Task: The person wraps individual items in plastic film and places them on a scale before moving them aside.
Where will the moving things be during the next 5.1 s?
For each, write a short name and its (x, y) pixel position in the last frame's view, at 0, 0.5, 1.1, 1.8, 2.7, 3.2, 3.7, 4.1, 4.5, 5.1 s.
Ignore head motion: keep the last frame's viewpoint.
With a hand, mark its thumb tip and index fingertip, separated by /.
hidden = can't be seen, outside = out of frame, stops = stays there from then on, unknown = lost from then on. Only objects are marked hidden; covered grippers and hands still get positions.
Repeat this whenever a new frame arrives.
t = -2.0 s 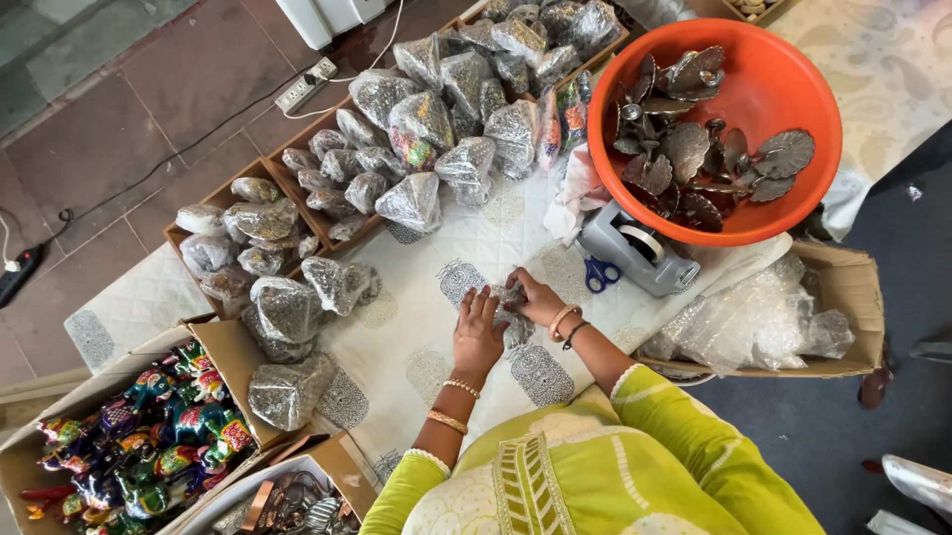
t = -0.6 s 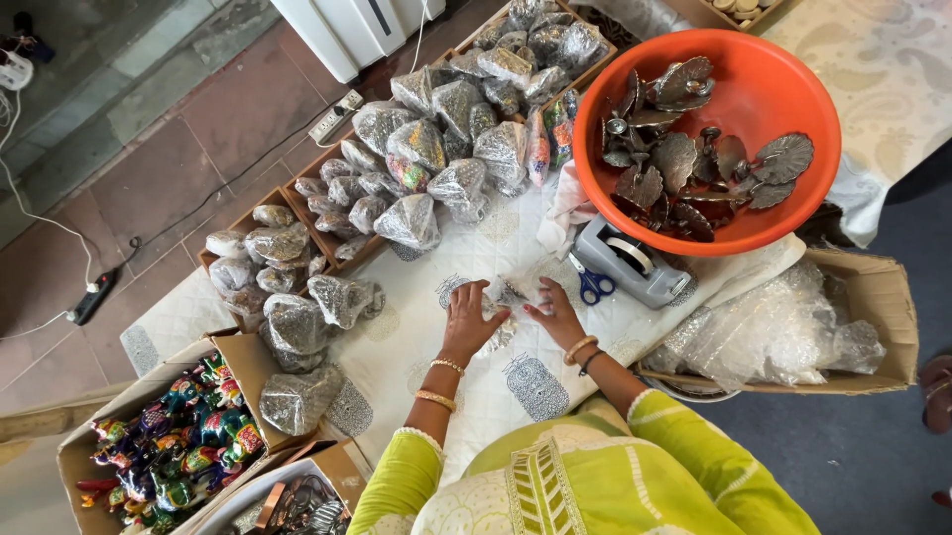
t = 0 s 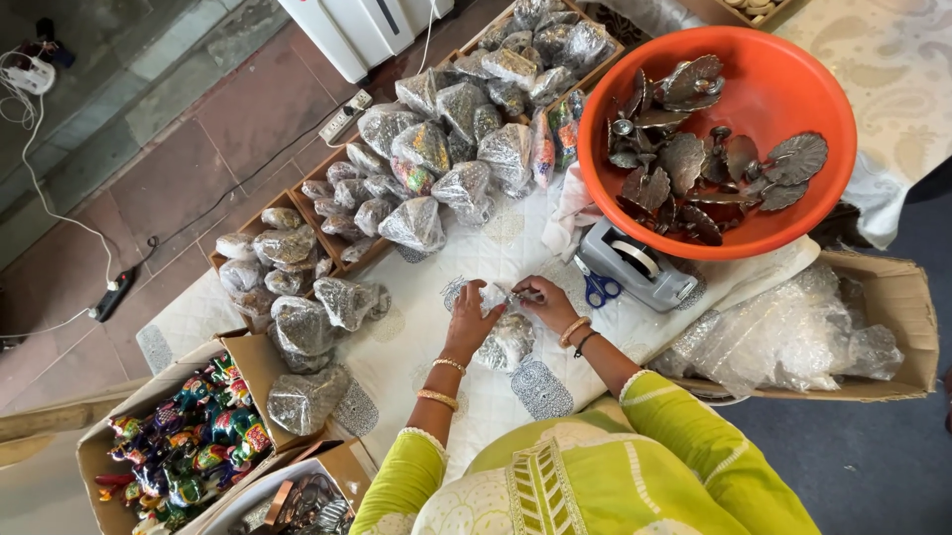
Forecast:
bubble-wrapped metal ornament: (504, 330) (502, 338) (501, 344) (506, 352) (500, 357) (511, 359) (515, 360) (516, 359) (518, 361) (505, 362)
left hand: (505, 308)/(484, 284) (509, 318)/(485, 282) (502, 318)/(484, 289) (488, 318)/(493, 303) (497, 326)/(495, 312) (503, 325)/(500, 314) (520, 333)/(509, 316) (508, 325)/(508, 315) (511, 325)/(510, 318) (497, 325)/(496, 314)
right hand: (520, 305)/(516, 291) (509, 314)/(501, 290) (497, 305)/(494, 297) (508, 319)/(499, 304) (515, 324)/(510, 316) (508, 323)/(503, 315) (509, 321)/(507, 302) (514, 325)/(508, 303) (504, 319)/(511, 311) (514, 337)/(512, 314)

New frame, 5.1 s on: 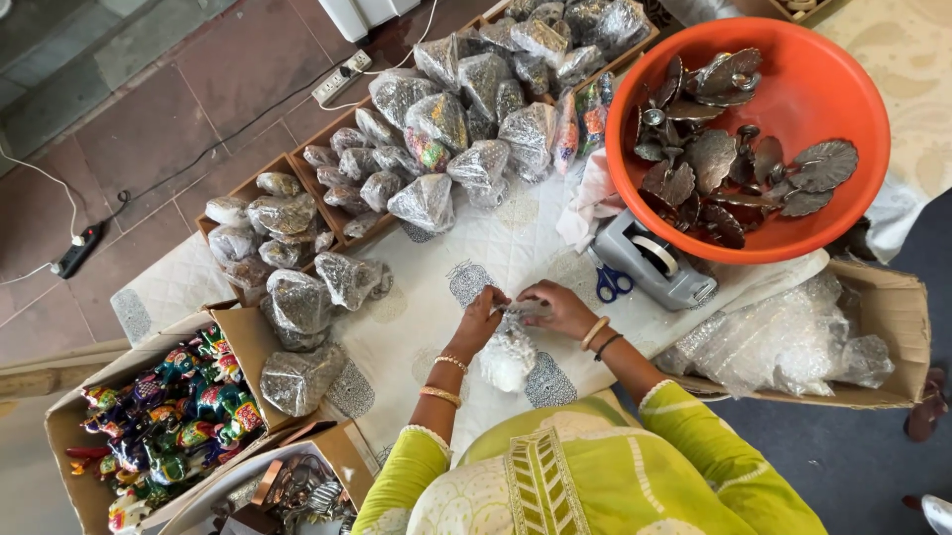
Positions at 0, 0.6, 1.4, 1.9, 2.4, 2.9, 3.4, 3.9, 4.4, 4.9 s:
left hand: (500, 310)/(500, 300) (512, 310)/(503, 303) (519, 314)/(509, 302) (517, 317)/(506, 306) (520, 320)/(512, 309) (510, 308)/(514, 303) stops
right hand: (520, 324)/(519, 301) (518, 317)/(522, 299) (533, 309)/(530, 303) (525, 304)/(519, 300) (526, 314)/(522, 304) stops

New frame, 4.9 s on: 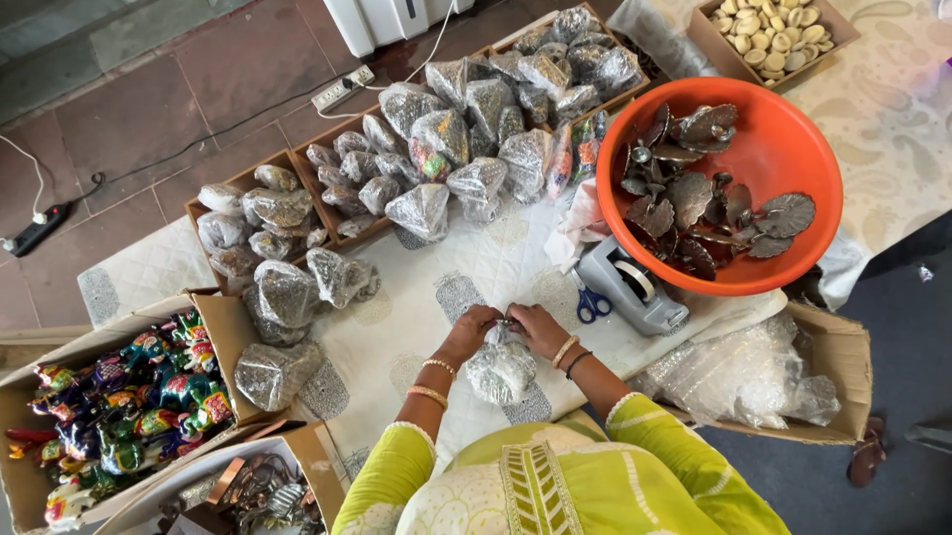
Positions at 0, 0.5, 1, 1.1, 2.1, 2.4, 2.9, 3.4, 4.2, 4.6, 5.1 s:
left hand: (495, 323)/(500, 317) (495, 324)/(499, 319) (495, 322)/(500, 318) (495, 322)/(500, 319) (502, 336)/(495, 317) (517, 345)/(504, 317) (507, 335)/(502, 316) (505, 332)/(503, 322) (501, 330)/(505, 322) (501, 330)/(505, 322) (500, 336)/(521, 328)
right hand: (513, 328)/(510, 320) (522, 326)/(523, 310) (511, 334)/(506, 317) (507, 335)/(505, 317) (504, 334)/(509, 320) (511, 334)/(511, 323) (520, 337)/(518, 317) (522, 337)/(516, 321) (526, 337)/(529, 332) (521, 330)/(517, 325) (514, 327)/(516, 310)

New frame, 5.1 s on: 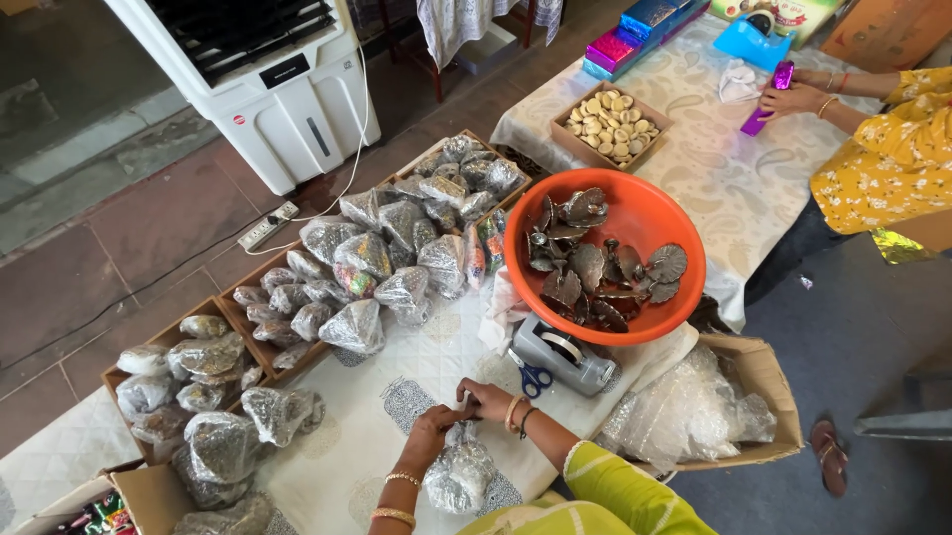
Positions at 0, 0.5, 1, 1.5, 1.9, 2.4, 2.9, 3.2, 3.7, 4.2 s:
bubble-wrapped metal ornament: (460, 468) (456, 465) (452, 450) stops
left hand: (451, 424)/(469, 410) (448, 420)/(460, 413) (432, 408)/(444, 400) (432, 406)/(445, 392) (435, 405)/(447, 390) (432, 404)/(442, 387) (430, 404)/(440, 387) (433, 404)/(447, 385) (431, 408)/(442, 387) (428, 410)/(442, 392)
right hand: (464, 412)/(463, 395) (486, 366)/(483, 347) (629, 350)/(626, 344) (596, 361)/(597, 357) (597, 366)/(600, 363) (606, 371)/(614, 362) (608, 375)/(608, 374) (604, 382)/(601, 381) (496, 414)/(496, 408) (454, 411)/(450, 405)

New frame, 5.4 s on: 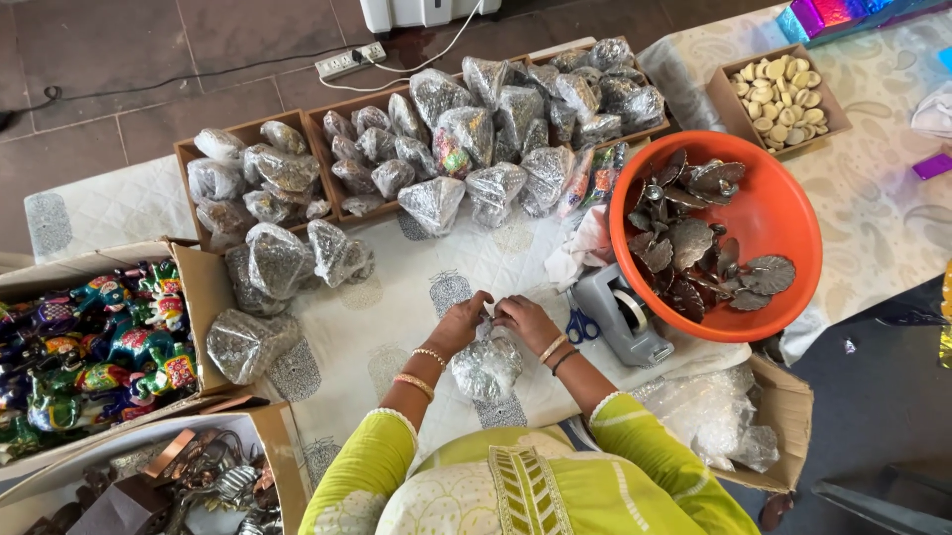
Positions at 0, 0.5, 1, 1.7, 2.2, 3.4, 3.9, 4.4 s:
right hand: (492, 325)/(501, 316) (494, 319)/(495, 309) (518, 309)/(514, 300) (494, 320)/(500, 314) (499, 323)/(498, 310) (528, 330)/(535, 313) (654, 344)/(655, 334) (647, 341)/(650, 340)

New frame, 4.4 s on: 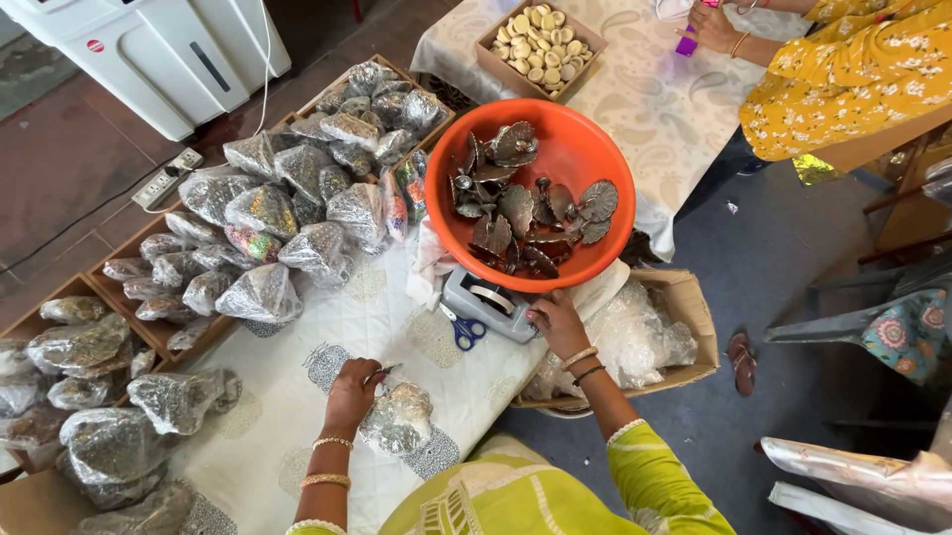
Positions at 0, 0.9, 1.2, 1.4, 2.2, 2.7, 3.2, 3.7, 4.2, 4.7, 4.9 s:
right hand: (529, 315)/(532, 312) (539, 319)/(544, 307) (542, 321)/(552, 315) (542, 326)/(548, 322) (395, 363)/(397, 356) (389, 363)/(387, 356) (389, 357)/(390, 352) (390, 373)/(387, 365) (386, 372)/(384, 359) stops

